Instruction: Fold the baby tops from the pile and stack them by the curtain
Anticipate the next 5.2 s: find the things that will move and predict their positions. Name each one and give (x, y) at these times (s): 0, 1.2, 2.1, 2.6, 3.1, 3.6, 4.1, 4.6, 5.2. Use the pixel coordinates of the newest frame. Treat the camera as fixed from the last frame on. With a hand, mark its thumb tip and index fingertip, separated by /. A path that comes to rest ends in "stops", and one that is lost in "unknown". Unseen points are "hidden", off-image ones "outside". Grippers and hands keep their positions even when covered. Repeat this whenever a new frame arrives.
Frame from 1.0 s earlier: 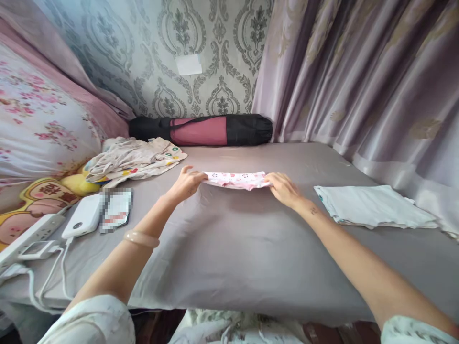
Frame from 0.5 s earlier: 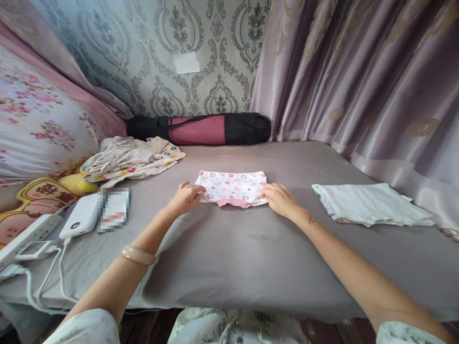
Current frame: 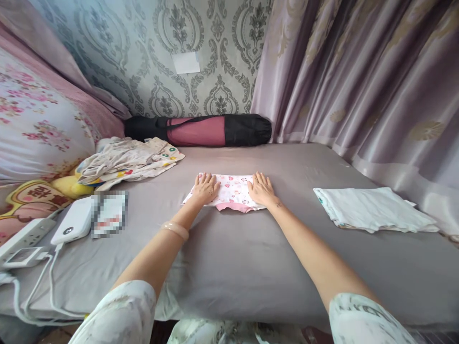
left hand: (220, 183)/(217, 177) (219, 182)/(216, 177) (227, 187)/(227, 181) (229, 187)/(230, 181) (224, 186)/(224, 181) (207, 189)/(207, 181) (181, 174)/(185, 173) (175, 183)/(177, 183) (201, 199)/(203, 188)
right hand: (249, 182)/(254, 175) (246, 181)/(249, 175) (242, 184)/(243, 179) (235, 185)/(236, 179) (229, 185)/(231, 177) (221, 183)/(224, 175) (212, 181)/(215, 174) (203, 183)/(206, 177) (204, 182)/(203, 175)

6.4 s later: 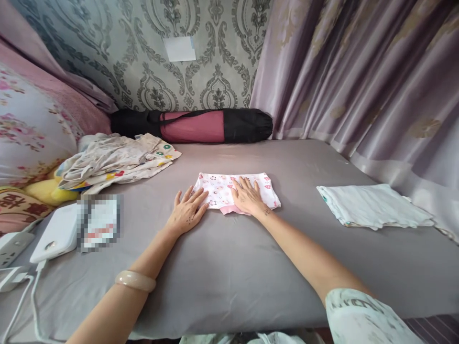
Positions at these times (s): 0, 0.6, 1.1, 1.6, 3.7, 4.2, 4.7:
folded white and pink patterned baby top: (234, 192) (234, 192) (234, 192) (234, 192) (222, 192) (229, 194) (259, 186)
left hand: (207, 205)/(210, 192) (206, 205)/(208, 193) (206, 205)/(207, 192) (232, 203)/(231, 189) (200, 189)/(194, 190) (204, 188)/(196, 191) unknown
right hand: (233, 189)/(234, 179) (251, 187)/(252, 179) (259, 185)/(261, 178) (239, 200)/(236, 186) unknown

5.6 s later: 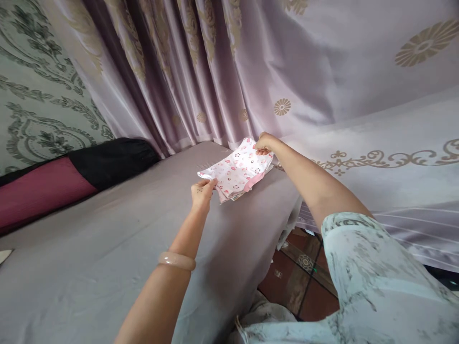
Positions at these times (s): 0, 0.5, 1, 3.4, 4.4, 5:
left hand: (217, 180)/(216, 185) (227, 177)/(224, 183) (225, 184)/(216, 179) (103, 263)/(108, 263) outside unknown

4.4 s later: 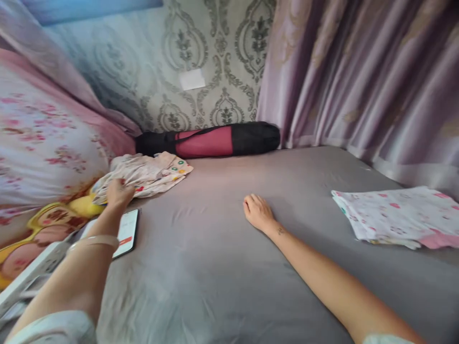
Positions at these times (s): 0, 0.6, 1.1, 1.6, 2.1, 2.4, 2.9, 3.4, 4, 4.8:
cream long-sleeved baby top: hidden hidden hidden (151, 169) (182, 176) (207, 181) (245, 187) (248, 185) (247, 186) (273, 203)
right hand: (246, 203)/(246, 205) (246, 204)/(246, 205) (246, 203)/(246, 205) (247, 203)/(247, 205) (246, 203)/(246, 205) (247, 203)/(246, 206) (244, 196)/(243, 207) (260, 186)/(259, 190) (272, 176)/(271, 176) (286, 176)/(286, 181)

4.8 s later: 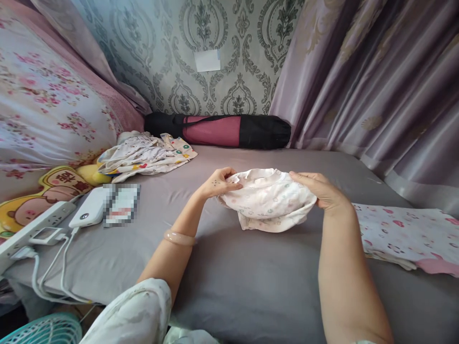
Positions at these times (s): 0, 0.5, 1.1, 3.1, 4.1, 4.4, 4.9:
cream long-sleeved baby top: (268, 199) (265, 200) (257, 199) (245, 177) (252, 165) (248, 155) (246, 149)
left hand: (242, 186)/(238, 181) (232, 180)/(231, 180) (223, 170)/(212, 171) unknown
right hand: (287, 173)/(286, 179) (282, 178)/(281, 180) (273, 178)/(271, 174) (295, 127)/(297, 130) (297, 118)/(298, 121) (295, 111)/(294, 117) (290, 110)/(288, 116)

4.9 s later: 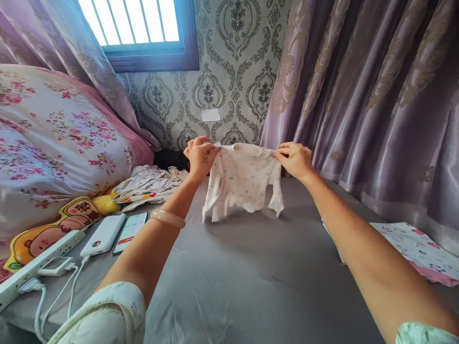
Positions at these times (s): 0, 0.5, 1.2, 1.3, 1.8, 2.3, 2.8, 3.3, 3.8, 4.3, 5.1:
cream long-sleeved baby top: (244, 178) (243, 181) (243, 186) (242, 201) (241, 210) (246, 201) (243, 218) (242, 224) stops
left hand: (219, 149)/(219, 151) (217, 152)/(216, 156) (215, 149)/(214, 154) (219, 161)/(216, 164) (222, 178)/(223, 182) (216, 165)/(217, 168) (221, 187)/(222, 190) (225, 190)/(225, 192) (225, 189)/(224, 191) (232, 190)/(232, 191) (240, 198)/(237, 192)
right hand: (272, 151)/(272, 155) (271, 154)/(269, 158) (275, 155)/(276, 160) (269, 165)/(273, 169) (264, 183)/(263, 185) (282, 176)/(280, 179) (264, 189)/(263, 191) (261, 194)/(262, 196) (258, 194)/(259, 195) (251, 193)/(250, 191) (264, 189)/(261, 190)

